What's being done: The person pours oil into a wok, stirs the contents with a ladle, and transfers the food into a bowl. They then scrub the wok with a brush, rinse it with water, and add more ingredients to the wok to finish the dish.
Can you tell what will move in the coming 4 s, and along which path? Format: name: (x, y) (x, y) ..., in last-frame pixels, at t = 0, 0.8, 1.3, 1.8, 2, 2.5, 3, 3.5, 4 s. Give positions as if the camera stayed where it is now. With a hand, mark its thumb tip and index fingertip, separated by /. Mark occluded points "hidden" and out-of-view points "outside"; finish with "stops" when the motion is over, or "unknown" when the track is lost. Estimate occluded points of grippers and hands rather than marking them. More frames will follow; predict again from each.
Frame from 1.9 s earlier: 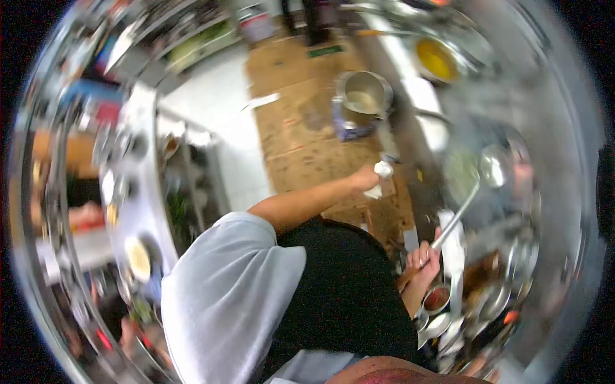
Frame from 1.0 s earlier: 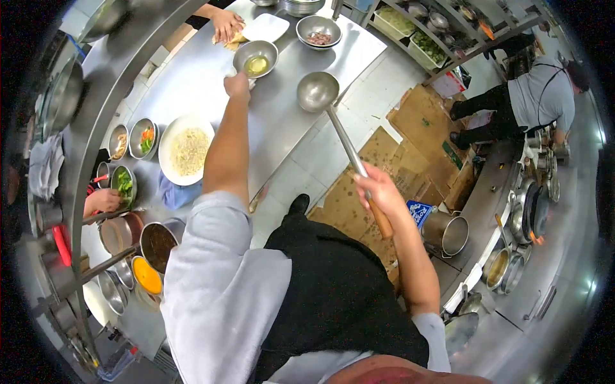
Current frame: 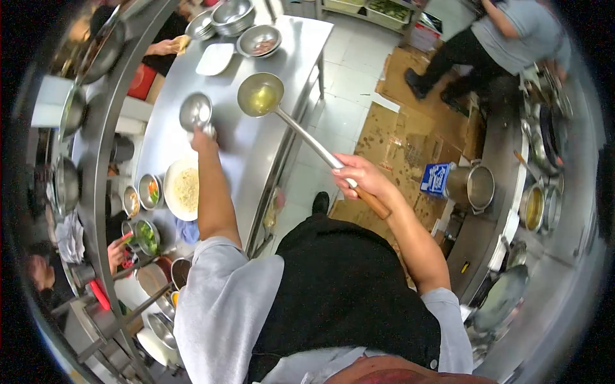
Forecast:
long steel ladle with wooden handle: (304, 134) (489, 333) (491, 332) (503, 326) (506, 323) (517, 329) (505, 316) (466, 346) (444, 356)
folded white cloth: (205, 132) (468, 281) (493, 294) (511, 291) (512, 293) (510, 293) (511, 296) (502, 286) (470, 315)
large black wok: (501, 299) (501, 299) (509, 301) (519, 301) (516, 304) (511, 305) stops
left hand: (194, 122)/(198, 124) (478, 281)/(471, 283) (495, 298)/(494, 296) (513, 295)/(512, 293) (513, 297)/(513, 294) (511, 298)/(511, 296) (512, 300)/(511, 299) (500, 291)/(498, 290) (466, 319)/(464, 318)
right hand: (335, 169)/(334, 170) (467, 342)/(472, 334) (477, 337)/(477, 334) (491, 331)/(489, 331) (494, 327)/(493, 326) (503, 330)/(504, 332) (486, 318)/(489, 323) (456, 336)/(458, 345) (451, 333)/(450, 333)

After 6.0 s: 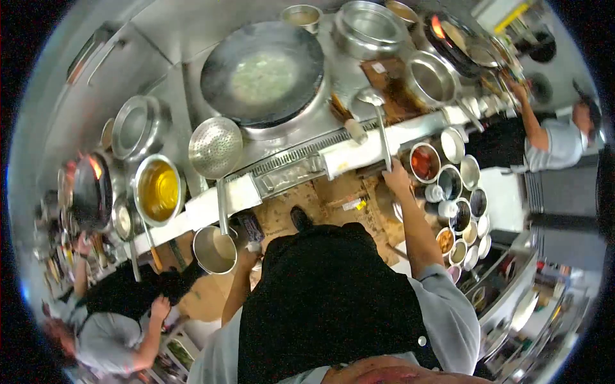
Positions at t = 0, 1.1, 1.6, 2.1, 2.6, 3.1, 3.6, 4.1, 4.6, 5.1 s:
long steel ladle with wooden handle: (383, 139) (304, 71) (311, 72) (310, 59) (307, 80) (299, 58) (295, 57) (284, 63) (296, 67) (300, 75)
folded white cloth: (254, 248) (263, 251) (231, 194) (245, 213) (252, 239) (257, 258) (264, 279) (254, 272) (242, 265) (242, 144)
left hand: (260, 252)/(259, 249) (271, 249)/(262, 248) (241, 192)/(233, 187) (255, 213)/(243, 211) (287, 278)/(285, 277) (263, 254)/(263, 254) (270, 277)/(269, 279) (261, 266)/(259, 269) (249, 261)/(242, 261) (227, 130)/(244, 133)
right hand: (385, 169)/(394, 160) (327, 102)/(324, 83) (323, 99)/(325, 85) (327, 87)/(326, 73) (322, 103)/(321, 86) (320, 82)/(316, 64) (311, 76)/(311, 62) (308, 76)/(297, 61) (326, 89)/(314, 71) (327, 109)/(326, 89)

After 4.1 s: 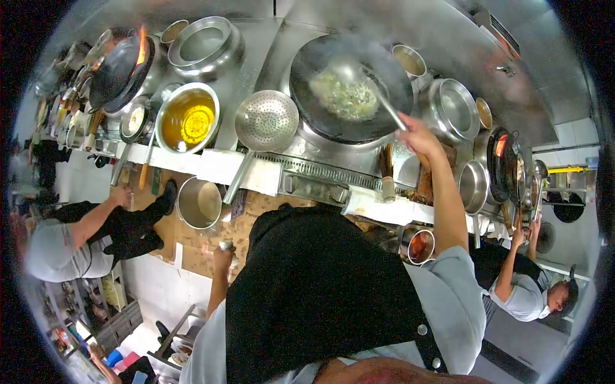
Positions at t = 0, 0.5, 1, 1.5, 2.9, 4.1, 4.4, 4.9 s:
long steel ladle with wooden handle: (386, 106) (393, 117) (393, 126) (384, 128) (363, 265) (267, 376) outside outside
folded white cloth: (226, 246) (220, 235) (302, 143) (319, 131) (255, 222) (270, 345) (260, 342) (250, 345)
large black wok: (351, 88) (351, 88) (351, 88) (355, 87) (334, 202) (310, 363) (297, 361) (282, 369)
left hand: (236, 245)/(232, 246) (229, 236)/(223, 231) (299, 122)/(310, 134) (321, 113)/(321, 122) (263, 225)/(263, 221) (272, 349)/(273, 348) (263, 347)/(265, 345) (251, 349)/(251, 347)
right hand: (395, 129)/(393, 108) (401, 150)/(401, 127) (391, 167)/(399, 149) (387, 164)/(393, 144) (337, 296)/(359, 285) (242, 377)/(259, 378) (239, 380)/outside (233, 380)/outside

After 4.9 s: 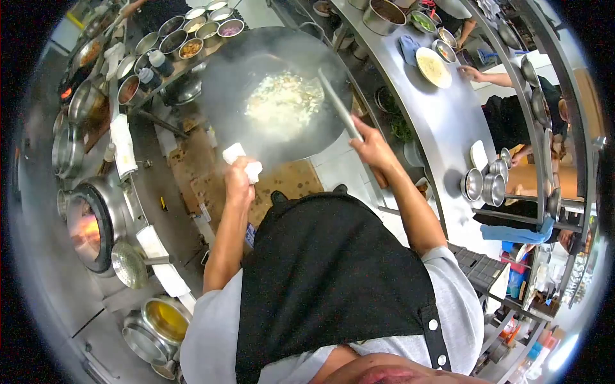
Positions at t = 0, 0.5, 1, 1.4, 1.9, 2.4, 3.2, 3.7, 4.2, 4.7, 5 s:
long steel ladle with wooden handle: (341, 110) (374, 122) (424, 120) (475, 95) (473, 91) (470, 92) (411, 91) (372, 111) (404, 119) (469, 92) (470, 89)
folded white cloth: (242, 161) (284, 138) (354, 136) (380, 109) (367, 125) (360, 136) (318, 139) (285, 136) (309, 137) (364, 115) (366, 117)
large black wok: (277, 96) (323, 77) (389, 83) (415, 66) (395, 73) (384, 79) (358, 79) (323, 81) (354, 86) (397, 67) (394, 68)
left hand: (250, 156)/(247, 157) (290, 132)/(290, 132) (359, 130)/(354, 131) (384, 104)/(383, 105) (371, 119)/(367, 121) (365, 130)/(359, 130) (324, 136)/(321, 135) (292, 130)/(289, 130) (310, 129)/(313, 130) (369, 110)/(366, 109) (371, 113)/(367, 112)
right hand: (352, 137)/(355, 112) (388, 149)/(382, 130) (446, 137)/(430, 132) (486, 115)/(483, 113) (474, 103)/(473, 103) (468, 106)/(464, 101) (423, 124)/(421, 108) (387, 139)/(385, 122) (424, 139)/(413, 134) (474, 110)/(468, 103) (472, 104)/(467, 98)

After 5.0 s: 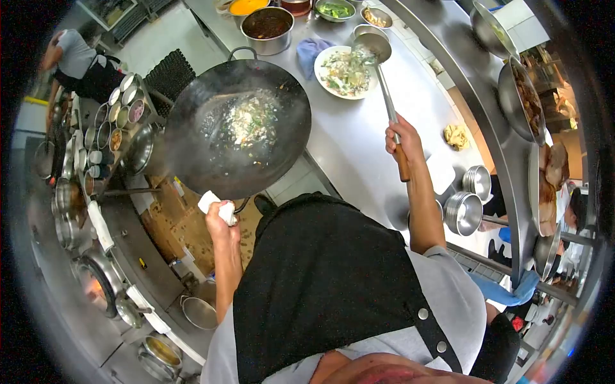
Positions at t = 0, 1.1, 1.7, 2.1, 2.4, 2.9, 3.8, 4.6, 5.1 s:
long steel ladle with wooden handle: (387, 96) (384, 99) (282, 137) (252, 201) (284, 183) (390, 107) (379, 113) (249, 196) (254, 230)
folded white cloth: (217, 206) (217, 211) (201, 217) (187, 230) (197, 231) (218, 214) (216, 221) (180, 239) (186, 237)
large black wok: (238, 129) (236, 133) (217, 148) (205, 174) (225, 164) (250, 134) (240, 147) (199, 180) (208, 187)
left hand: (221, 200)/(220, 199) (220, 204)/(219, 204) (206, 212)/(204, 211) (190, 225)/(191, 225) (201, 224)/(200, 224) (222, 208)/(223, 206) (220, 215)/(221, 213) (184, 235)/(183, 232) (191, 234)/(187, 232)
right hand: (390, 122)/(387, 111) (383, 135)/(391, 117) (304, 168)/(302, 144) (276, 224)/(272, 215) (313, 218)/(307, 207) (389, 135)/(390, 120) (368, 151)/(382, 131) (273, 235)/(273, 211) (269, 260)/(269, 239)

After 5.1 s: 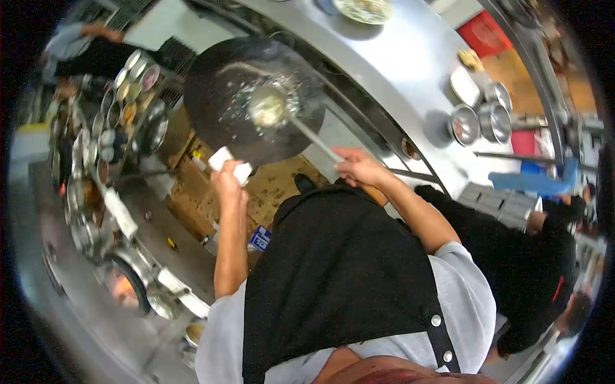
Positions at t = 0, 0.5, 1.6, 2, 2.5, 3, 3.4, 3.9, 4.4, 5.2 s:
long steel ladle with wooden handle: (312, 137) (352, 124) (354, 100) (375, 94) (404, 84) (447, 92) (398, 65) (419, 64) (427, 84) (417, 54)
folded white cloth: (231, 164) (261, 167) (292, 168) (288, 159) (260, 122) (263, 105) (293, 76) (289, 41) (294, 22) (297, 17)
large black wok: (255, 101) (312, 76) (308, 70) (311, 68) (307, 57) (320, 47) (353, 29) (356, 10) outside outside
small steel bowl: (496, 123) (502, 124) (450, 66) (408, 62) stops
left hand: (237, 159)/(231, 158) (267, 160)/(269, 154) (296, 157)/(292, 151) (294, 150)/(290, 146) (268, 117)/(265, 117) (272, 99)/(269, 99) (301, 70)/(301, 73) (295, 37)/(299, 40) (303, 16)/(305, 18) (307, 13)/(307, 15)
right hand: (334, 165)/(328, 148) (491, 122)/(491, 122) (463, 80)/(462, 79) (414, 115)/(401, 126) (422, 128)/(411, 119) (442, 144)/(455, 125) (417, 110)/(421, 86) (450, 106)/(447, 84) (453, 129)/(453, 109) (436, 98)/(437, 75)

